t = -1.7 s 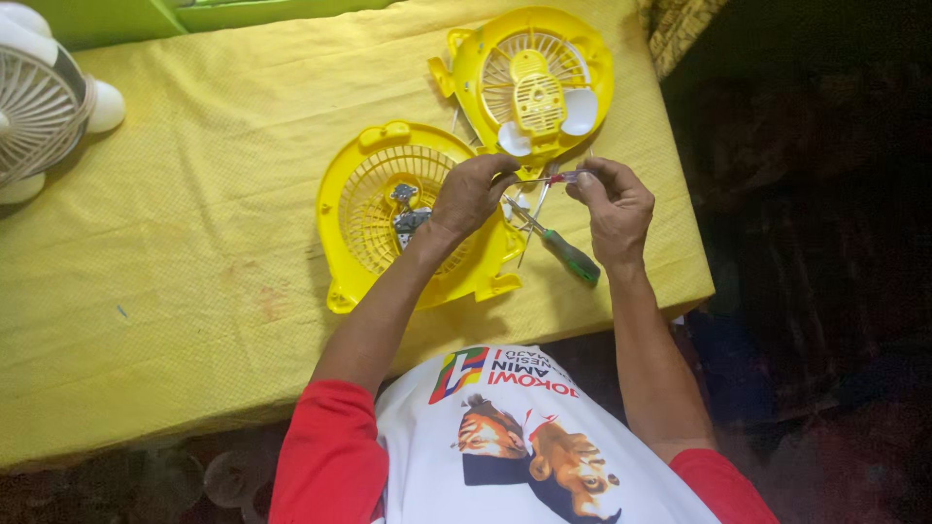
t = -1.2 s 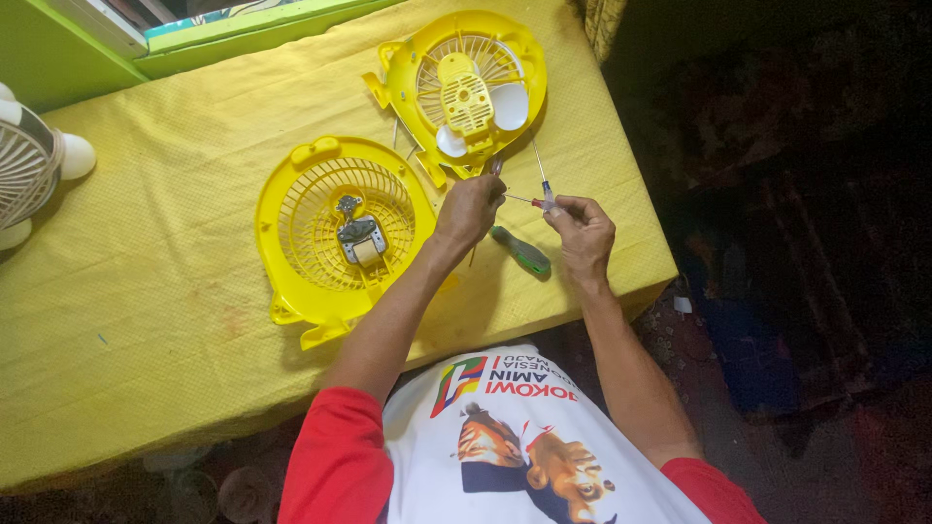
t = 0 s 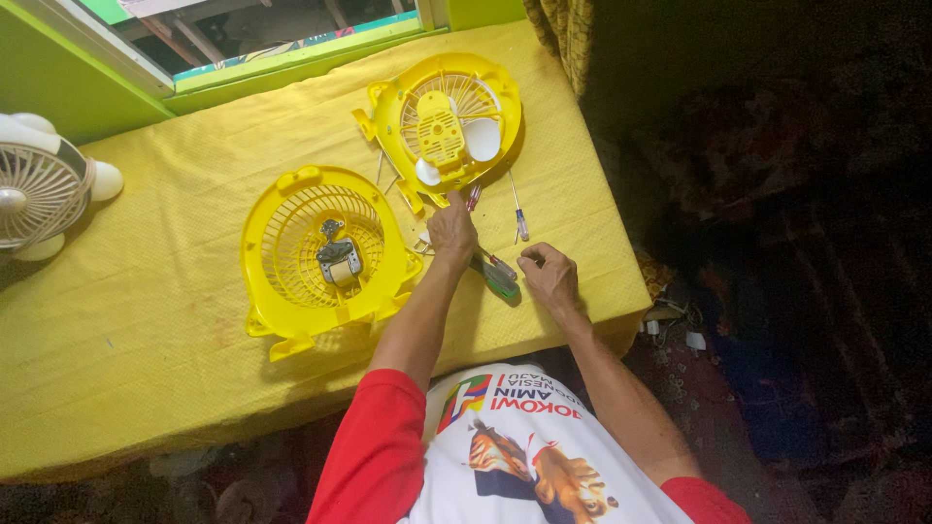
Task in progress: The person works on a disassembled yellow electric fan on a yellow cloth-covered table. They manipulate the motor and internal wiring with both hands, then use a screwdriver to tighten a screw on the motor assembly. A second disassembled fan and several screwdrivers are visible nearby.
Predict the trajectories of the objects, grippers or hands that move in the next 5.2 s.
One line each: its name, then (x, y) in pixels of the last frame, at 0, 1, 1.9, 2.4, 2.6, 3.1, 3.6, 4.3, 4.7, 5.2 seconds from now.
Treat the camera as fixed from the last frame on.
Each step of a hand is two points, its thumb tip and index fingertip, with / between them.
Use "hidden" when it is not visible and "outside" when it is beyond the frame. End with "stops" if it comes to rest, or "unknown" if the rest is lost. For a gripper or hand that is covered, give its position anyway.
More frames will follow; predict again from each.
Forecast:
long screwdriver with clear and red handle: (470, 205) (463, 185) (289, 197) (296, 195) (298, 193) (299, 194) (300, 196) (300, 196) (295, 196) (292, 198)
left hand: (460, 220)/(455, 205) (461, 195)/(461, 188) (309, 215)/(312, 204) (307, 205)/(309, 196) (310, 203)/(313, 191) (310, 205)/(312, 190) (313, 207)/(313, 193) (312, 208)/(312, 193) (310, 208)/(310, 195) (309, 210)/(304, 194)
right hand: (522, 260)/(525, 257) (481, 267)/(487, 256) (282, 207)/(255, 171) (282, 194)/(261, 170) (289, 192)/(270, 169) (290, 192)/(273, 169) (291, 192)/(275, 170) (289, 193)/(276, 170) (285, 196)/(266, 172) (282, 192)/(262, 174)

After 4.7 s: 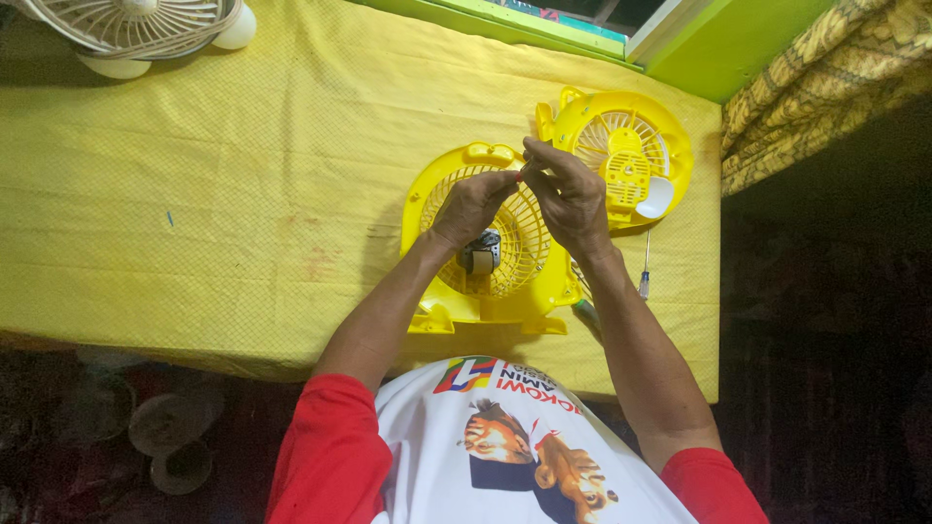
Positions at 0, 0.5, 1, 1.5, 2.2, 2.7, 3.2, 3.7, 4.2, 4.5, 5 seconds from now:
long screwdriver with clear and red handle: (521, 173) (518, 173) (515, 172) (516, 172) (514, 166) (513, 172) (512, 168) (512, 168) (511, 175) (504, 175) (501, 176)
left hand: (517, 188)/(521, 174) (513, 188)/(519, 172) (509, 186)/(514, 168) (506, 189)/(515, 174) (507, 185)/(515, 165) (508, 186)/(508, 173) (502, 188)/(511, 169) (506, 188)/(508, 176) (503, 192)/(503, 179) (494, 196)/(496, 181) (494, 197)/(495, 182)
right hand: (527, 174)/(529, 143) (528, 169)/(522, 141) (521, 160)/(521, 142) (536, 167)/(520, 149) (529, 160)/(507, 147) (521, 163)/(517, 146) (522, 151)/(522, 134) (520, 156)/(523, 131) (518, 170)/(526, 137) (509, 173)/(517, 142) (507, 172)/(512, 142)

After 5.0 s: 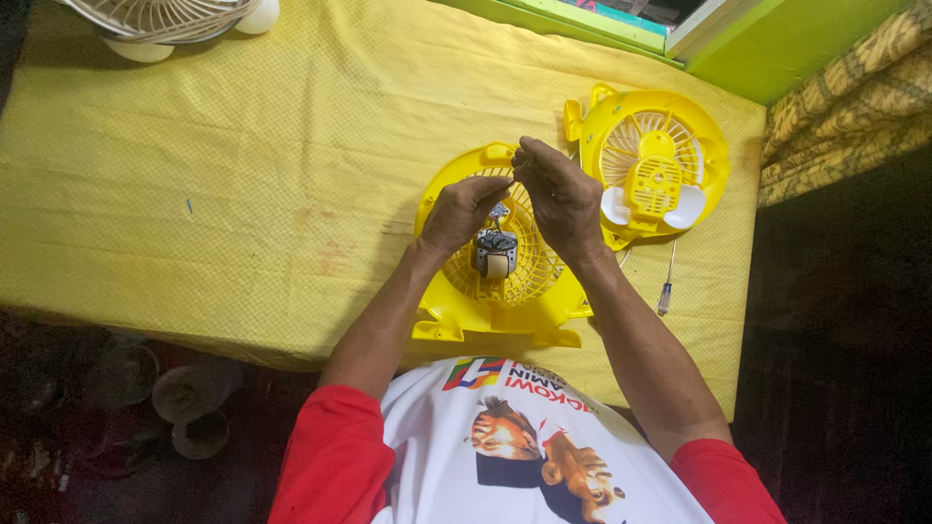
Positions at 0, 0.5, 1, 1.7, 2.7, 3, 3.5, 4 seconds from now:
long screwdriver with clear and red handle: (514, 175) (513, 176) (510, 172) (503, 179) (502, 176) (496, 182) (499, 181) (582, 189)
left hand: (506, 195)/(508, 179) (505, 195)/(506, 179) (501, 194)/(504, 179) (496, 192)/(499, 180) (492, 196)/(499, 182) (490, 196)/(497, 183) (493, 200)/(499, 184) (470, 202)/(487, 178)
right hand: (520, 172)/(526, 143) (517, 174)/(523, 144) (514, 179)/(517, 139) (513, 172)/(511, 151) (511, 179)/(501, 141) (505, 176)/(500, 157) (504, 174)/(506, 161) (603, 182)/(618, 162)

